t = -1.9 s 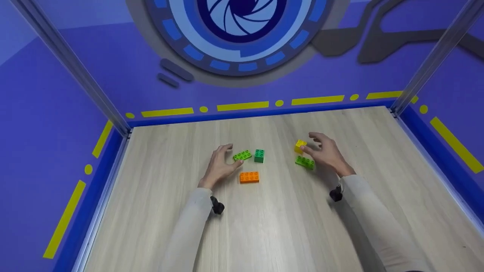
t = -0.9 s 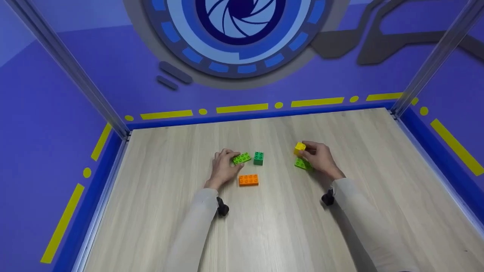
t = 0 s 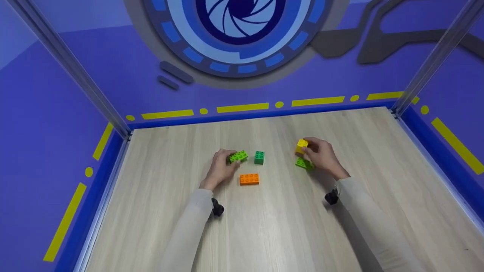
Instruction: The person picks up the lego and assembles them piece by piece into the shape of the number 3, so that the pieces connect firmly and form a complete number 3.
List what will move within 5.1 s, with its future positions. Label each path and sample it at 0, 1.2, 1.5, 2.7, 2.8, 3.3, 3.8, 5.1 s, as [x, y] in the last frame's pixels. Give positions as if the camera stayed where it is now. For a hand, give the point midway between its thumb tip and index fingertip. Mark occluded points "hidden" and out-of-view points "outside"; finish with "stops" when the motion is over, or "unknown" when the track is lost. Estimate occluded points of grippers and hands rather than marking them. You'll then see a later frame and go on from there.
lime green flat lego plate: [238, 156] [244, 165] [247, 166] [260, 180] [261, 182] [264, 192] [267, 198] [269, 198]
yellow square lego brick: [302, 146] [301, 149] [300, 151] [291, 158] [291, 159] [290, 165] [289, 174] [282, 186]
left hand: [241, 159] [247, 167] [249, 169] [262, 183] [264, 185] [267, 195] [270, 201] [273, 200]
right hand: [305, 146] [304, 150] [303, 152] [294, 160] [294, 161] [293, 166] [293, 175] [284, 187]

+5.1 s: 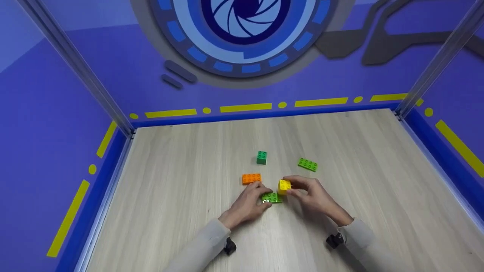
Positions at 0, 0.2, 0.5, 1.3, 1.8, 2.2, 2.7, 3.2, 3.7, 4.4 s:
yellow square lego brick: [284, 187] [282, 188] [281, 189] [279, 193] stops
right hand: [287, 187] [285, 189] [283, 190] [280, 195] stops

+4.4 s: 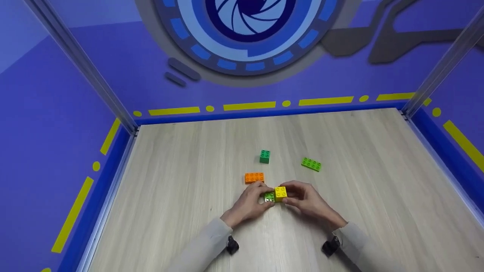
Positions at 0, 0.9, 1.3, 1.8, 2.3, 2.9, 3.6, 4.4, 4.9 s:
left hand: [276, 199] [273, 194] [269, 184] [267, 179] [264, 179] [263, 180] [264, 180] [265, 180] [268, 180]

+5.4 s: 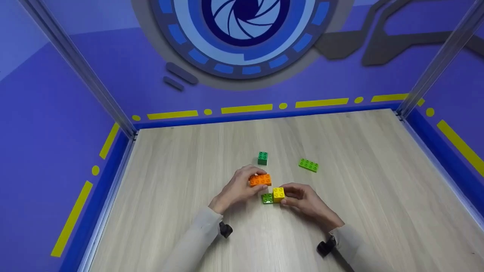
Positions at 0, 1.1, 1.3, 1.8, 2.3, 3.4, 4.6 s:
orange rectangular lego brick: [260, 180] [268, 185] [270, 186] [273, 188] stops
left hand: [270, 183] [278, 189] [280, 190] [282, 192] [282, 193] stops

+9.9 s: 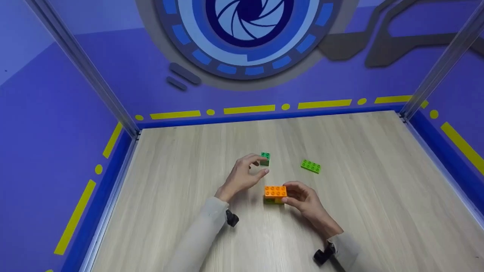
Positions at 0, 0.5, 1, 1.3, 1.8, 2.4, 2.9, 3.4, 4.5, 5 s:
dark green square lego brick: [265, 159] [265, 159] [265, 159] [265, 159] [265, 158] [262, 157] [262, 157] [261, 158] [270, 164] [272, 168]
left hand: [271, 168] [270, 160] [269, 160] [268, 159] [268, 159] [265, 158] [265, 159] [266, 161] [274, 168] [277, 170]

